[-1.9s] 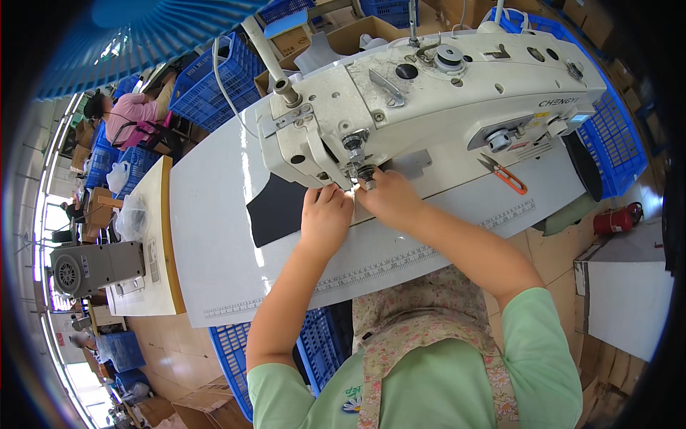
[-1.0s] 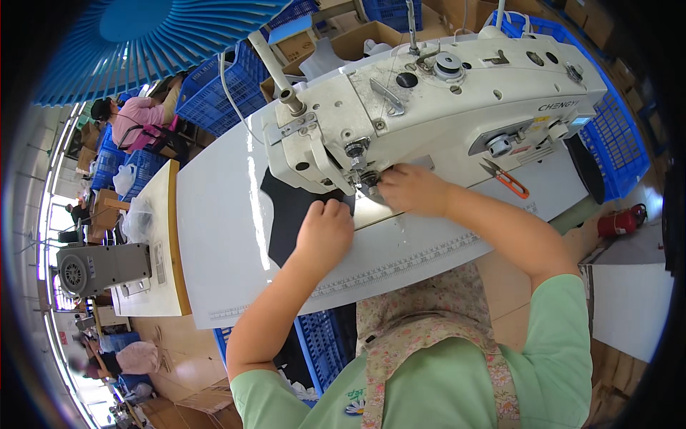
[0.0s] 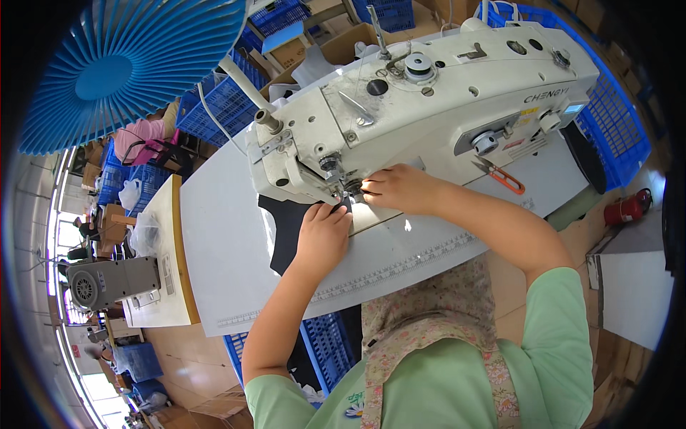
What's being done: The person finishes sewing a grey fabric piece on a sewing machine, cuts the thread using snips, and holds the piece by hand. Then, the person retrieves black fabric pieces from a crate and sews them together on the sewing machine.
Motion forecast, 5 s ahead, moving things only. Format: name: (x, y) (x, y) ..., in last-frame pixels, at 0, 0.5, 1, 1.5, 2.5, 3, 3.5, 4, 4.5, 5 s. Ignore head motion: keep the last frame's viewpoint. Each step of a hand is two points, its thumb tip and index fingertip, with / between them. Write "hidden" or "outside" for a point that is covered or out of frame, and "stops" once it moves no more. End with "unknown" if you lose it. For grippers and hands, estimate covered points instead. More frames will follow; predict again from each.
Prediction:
black fabric piece: (292, 221) (294, 220) (295, 219) (294, 222) (295, 212) (303, 211) (309, 209) (307, 210) (307, 214) (325, 210)
left hand: (341, 228)/(349, 217) (345, 228)/(352, 218) (348, 222)/(353, 209) (344, 222)/(349, 204) (334, 233)/(336, 211) (339, 231)/(338, 219) (344, 232)/(346, 219) (349, 224)/(346, 215) (349, 215)/(347, 210) (327, 239)/(327, 224)
right hand: (382, 199)/(370, 194) (380, 205)/(378, 200) (372, 207)/(373, 203) (376, 209)/(368, 203) (392, 188)/(382, 184) (388, 203)/(388, 199) (389, 205)/(386, 200) (378, 206)/(378, 203) (368, 207)/(367, 203) (396, 203)/(380, 187)

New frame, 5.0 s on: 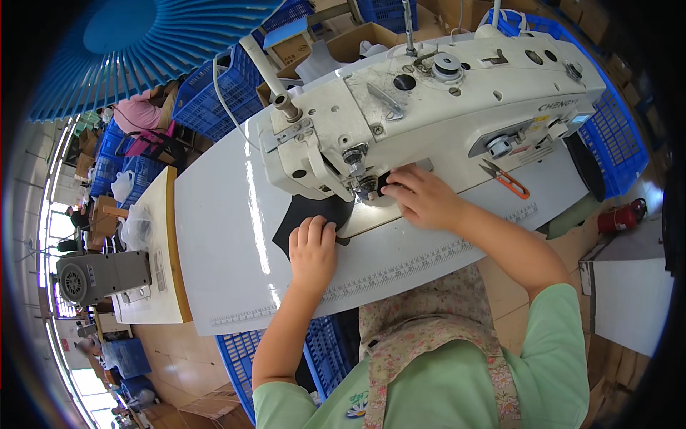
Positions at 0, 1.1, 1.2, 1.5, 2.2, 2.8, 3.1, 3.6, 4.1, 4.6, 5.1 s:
black fabric piece: (330, 208) (341, 203) (340, 198) (343, 200) (342, 198) (341, 198) (341, 196) (343, 199) (341, 200) (337, 199) (319, 202)
blue electric fan: (120, 26) (120, 26) (120, 26) (120, 26) outside outside (160, 23) stops
left hand: (330, 238)/(331, 222) (347, 235)/(351, 221) (348, 234)/(352, 220) (350, 233)/(352, 220) (352, 230)/(354, 219) (352, 230)/(353, 221) (351, 229)/(352, 219) (349, 231)/(352, 219) (350, 232)/(353, 218) (351, 223)/(352, 210) (351, 216)/(350, 209)
right hand: (402, 203)/(387, 186) (388, 217)/(389, 214) (387, 215)/(388, 212) (386, 251)/(379, 246) unknown

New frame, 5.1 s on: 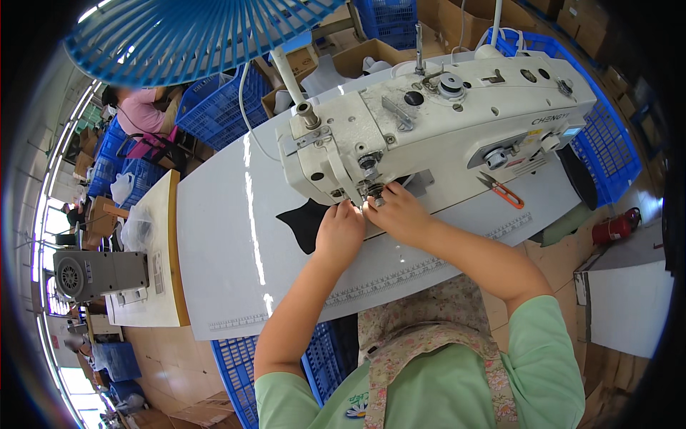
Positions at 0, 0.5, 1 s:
left hand: (354, 224)/(353, 218) (334, 249)/(335, 237) (354, 238)/(356, 232)
right hand: (379, 215)/(381, 213) (401, 218)/(399, 214) (383, 233)/(388, 229)

